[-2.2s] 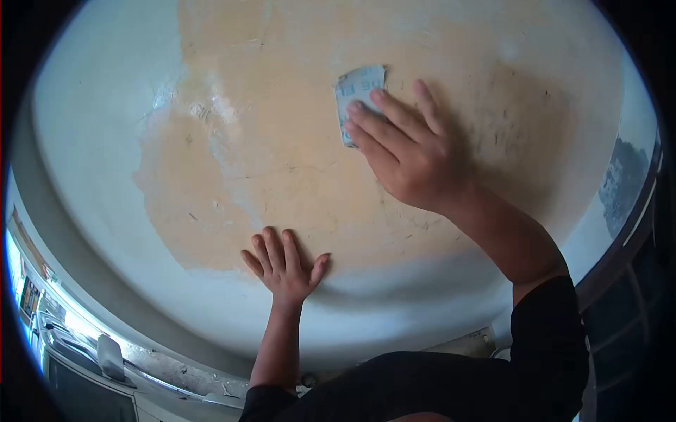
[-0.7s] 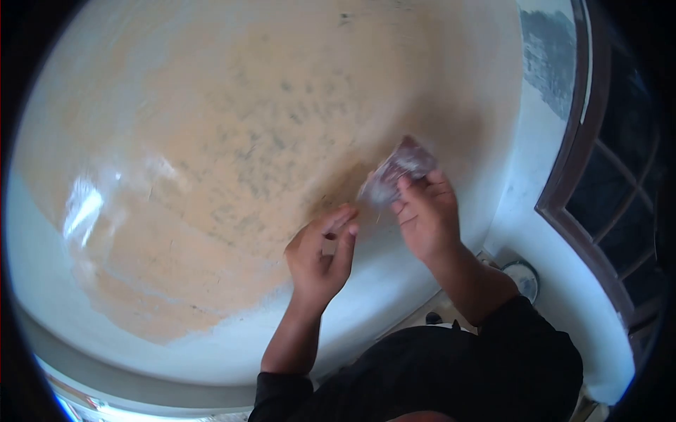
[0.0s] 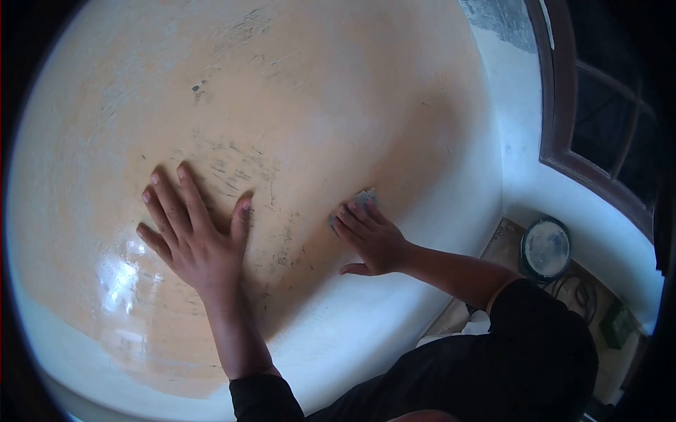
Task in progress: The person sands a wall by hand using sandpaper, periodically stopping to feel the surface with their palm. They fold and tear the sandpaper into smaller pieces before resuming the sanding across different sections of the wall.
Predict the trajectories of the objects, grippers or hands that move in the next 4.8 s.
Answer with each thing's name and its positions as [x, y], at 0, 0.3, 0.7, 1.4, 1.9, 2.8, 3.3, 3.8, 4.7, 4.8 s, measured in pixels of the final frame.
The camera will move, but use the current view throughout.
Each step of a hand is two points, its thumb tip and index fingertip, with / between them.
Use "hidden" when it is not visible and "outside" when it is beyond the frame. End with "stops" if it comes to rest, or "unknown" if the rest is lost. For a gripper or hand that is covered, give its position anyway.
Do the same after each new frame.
small folded piece of sandpaper: [353, 210] [308, 68] [302, 127] [298, 223] [303, 204] [313, 223] [313, 244] [337, 239] [371, 223] [366, 230]
left hand: [248, 195]/[183, 165] [240, 199]/[182, 172] [220, 209]/[189, 182] [214, 213]/[195, 184] unknown
right hand: [344, 264]/[336, 223] [277, 171]/[291, 89] [273, 84]/[304, 25] [290, 288]/[280, 217] [291, 291]/[287, 210] [297, 306]/[292, 231] [311, 310]/[302, 255] [334, 308]/[323, 248] [353, 285]/[359, 226] [357, 292]/[352, 232]

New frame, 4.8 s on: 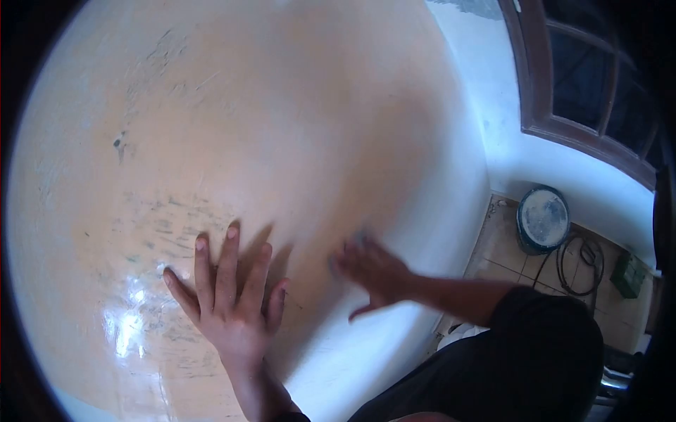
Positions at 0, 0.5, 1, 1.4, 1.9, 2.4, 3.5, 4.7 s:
small folded piece of sandpaper: [352, 251] [346, 255] [340, 258] [364, 217] [373, 247] [374, 268] [424, 140] [394, 238]

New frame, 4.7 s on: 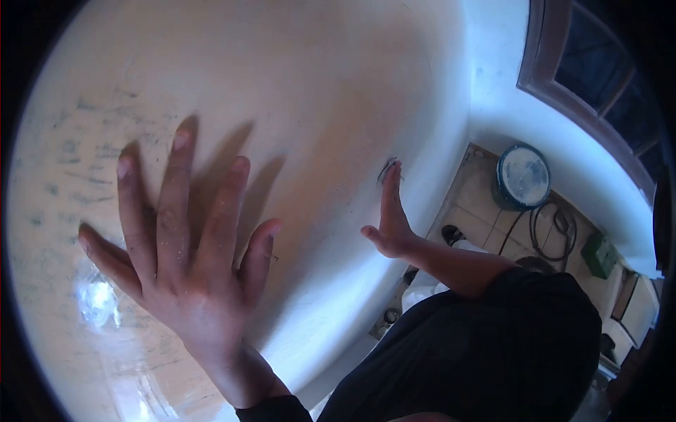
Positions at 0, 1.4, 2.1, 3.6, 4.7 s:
small folded piece of sandpaper: [389, 171] [438, 180] [397, 204] [409, 244] [386, 257]
right hand: [364, 214]/[394, 169] [450, 182]/[439, 159] [416, 211]/[415, 151] [432, 237]/[432, 167] [406, 263]/[388, 193]

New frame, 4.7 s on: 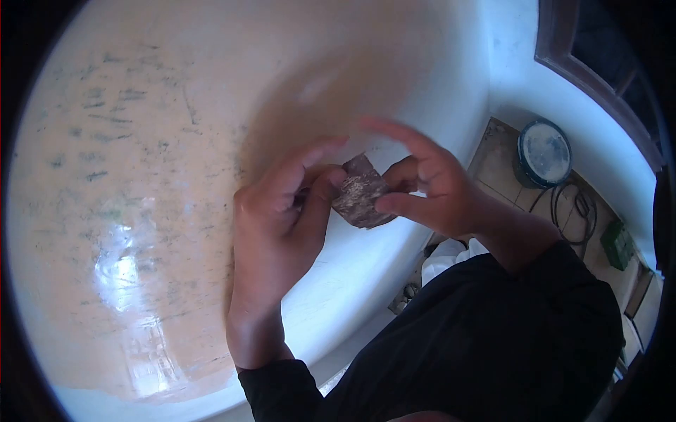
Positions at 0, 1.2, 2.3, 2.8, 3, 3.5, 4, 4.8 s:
small folded piece of sandpaper: [361, 192] [403, 7] outside hidden [157, 299] [152, 326] [176, 349] hidden
left hand: [340, 178]/[338, 144] [301, 138]/[282, 92] [348, 254]/[295, 256] [257, 410]/[243, 392] [249, 368]/[245, 353] [271, 338]/[246, 355] [271, 335]/[249, 349] [267, 341]/[248, 352]
right hand: [385, 201]/[365, 134] [367, 46]/[403, 12] [249, 12]/outside unknown

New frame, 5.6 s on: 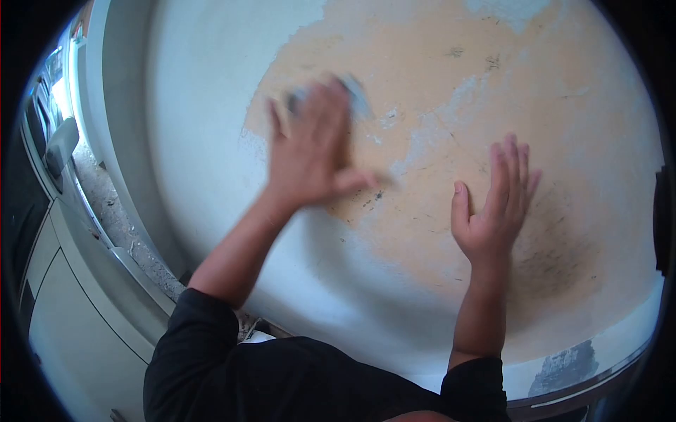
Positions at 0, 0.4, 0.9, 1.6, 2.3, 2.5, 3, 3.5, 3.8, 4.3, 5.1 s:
small folded piece of sandpaper: [327, 101] [314, 168] [311, 126] [331, 66] outside [331, 86] [327, 110] [325, 93] [299, 73] [256, 45] [316, 218]
left hand: [379, 179]/[342, 88] [357, 237]/[319, 156] [357, 213]/[319, 119] [387, 54]/outside [403, 96]/outside [375, 179]/[341, 78] [372, 208]/[341, 97] [372, 192]/[336, 88] outside [304, 85]/[251, 31] [356, 274]/[315, 213]
right hand: [467, 189]/[487, 149] [439, 188]/[478, 144] [435, 189]/[478, 146] [438, 189]/[477, 147] [435, 209]/[461, 173] [436, 211]/[459, 176] [438, 215]/[457, 183] [436, 223]/[453, 190] [435, 224]/[452, 191] [431, 232]/[446, 202] [421, 238]/[439, 209]

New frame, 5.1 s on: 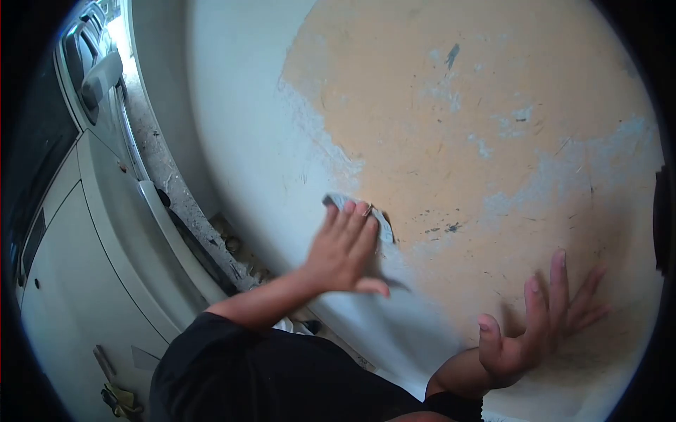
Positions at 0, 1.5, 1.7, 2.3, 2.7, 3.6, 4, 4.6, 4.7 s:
small folded piece of sandpaper: [360, 216] [300, 177] [299, 194] [320, 153] [304, 128] [262, 66] [277, 75] [258, 52] [347, 107]
left hand: [389, 300]/[361, 211] [276, 188]/[281, 169] [285, 181]/[282, 179] [357, 236]/[321, 147] [319, 77]/[243, 29] [327, 134]/[259, 63] [329, 162]/[289, 84] [317, 84]/[264, 57] [406, 205]/[350, 127]
right hand: [490, 319]/[527, 281] [485, 329]/[528, 281] [483, 329]/[527, 281] [482, 332]/[532, 282] [481, 328]/[528, 280] [494, 337]/[535, 294] [485, 323]/[527, 282] [485, 318]/[509, 291] [479, 354]/[503, 332]

